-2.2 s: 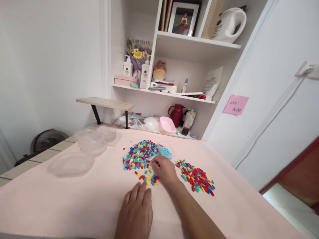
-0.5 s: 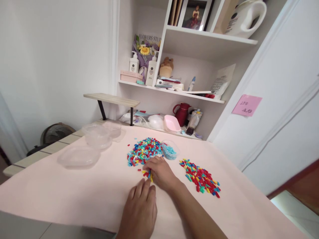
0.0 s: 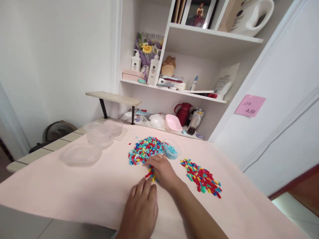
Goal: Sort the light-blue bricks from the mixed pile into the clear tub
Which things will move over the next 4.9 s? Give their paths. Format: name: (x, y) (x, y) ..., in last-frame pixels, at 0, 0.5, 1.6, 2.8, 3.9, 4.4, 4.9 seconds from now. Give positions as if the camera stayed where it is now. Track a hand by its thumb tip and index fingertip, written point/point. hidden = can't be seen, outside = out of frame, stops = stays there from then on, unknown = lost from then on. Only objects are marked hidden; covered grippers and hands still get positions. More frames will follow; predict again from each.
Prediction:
small bunch of mixed-colour bricks: (151, 175) (151, 175) (157, 180) hidden hidden hidden hidden
right hand: (151, 168)/(143, 167) (160, 158)/(152, 160) (153, 164)/(148, 163) (179, 173)/(171, 171) (156, 172)/(154, 171) (183, 164)/(180, 166) (159, 159)/(149, 157)

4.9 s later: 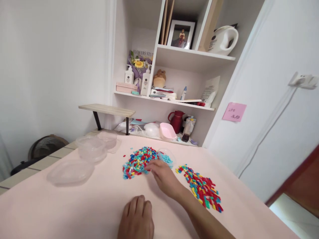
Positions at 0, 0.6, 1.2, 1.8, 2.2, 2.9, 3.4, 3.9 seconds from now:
right hand: (154, 170)/(144, 170) (134, 182)/(131, 182) (158, 174)/(150, 170) (162, 176)/(153, 177) (162, 184)/(155, 184) (175, 159)/(172, 157) (159, 181)/(154, 180) (158, 185)/(154, 185)

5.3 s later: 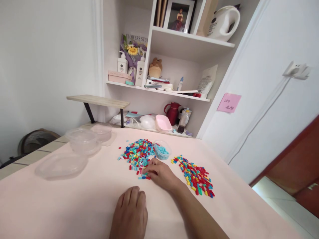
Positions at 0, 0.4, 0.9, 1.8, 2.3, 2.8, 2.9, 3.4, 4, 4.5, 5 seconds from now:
light-blue brick: (140, 178) (140, 178) (140, 178) (140, 178) (140, 178) (156, 157) (167, 147) hidden hidden hidden hidden
right hand: (150, 174)/(142, 174) (148, 175)/(140, 176) (149, 176)/(145, 174) (168, 150)/(165, 148) (142, 178)/(142, 177) (158, 156)/(157, 157) (168, 149)/(166, 150) (168, 150)/(167, 145) (160, 164)/(152, 166) (155, 166)/(147, 165) (153, 168)/(150, 169)

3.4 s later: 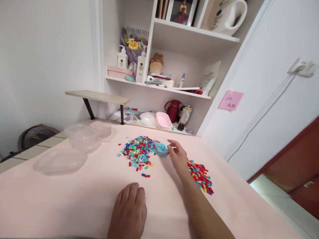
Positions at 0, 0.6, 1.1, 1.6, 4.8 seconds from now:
right hand: (168, 147)/(167, 142) (160, 161)/(152, 163) (154, 163)/(147, 161) (153, 164)/(149, 166) (149, 165)/(139, 161)

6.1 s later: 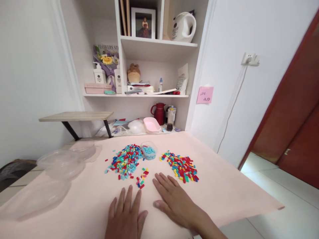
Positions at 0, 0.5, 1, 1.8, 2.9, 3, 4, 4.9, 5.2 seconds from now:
small bunch of red, yellow and green bricks: (142, 178) (142, 178) (137, 180) (151, 170) hidden hidden (162, 174) stops
left hand: (138, 210)/(139, 194) (137, 206)/(140, 190) (135, 205)/(140, 189) stops
right hand: (155, 206)/(152, 182) (155, 203)/(151, 183) (140, 175)/(135, 167) (155, 171)/(154, 173) (145, 167)/(138, 167) (145, 168)/(139, 166) (154, 149)/(152, 150) (142, 167)/(138, 168) (141, 167)/(139, 167)

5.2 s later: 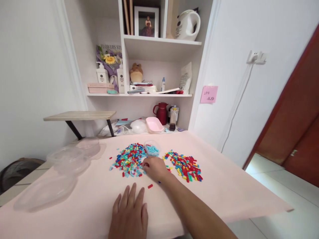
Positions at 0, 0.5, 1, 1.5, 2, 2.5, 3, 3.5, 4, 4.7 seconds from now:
right hand: (145, 166)/(142, 167) (159, 149)/(157, 149) (148, 163)/(144, 164) (147, 175)/(142, 172) (146, 175)/(144, 173) (159, 148)/(155, 146) (140, 180)/(135, 175) (151, 166)/(144, 167) (149, 174)/(146, 173) (154, 152)/(150, 152)

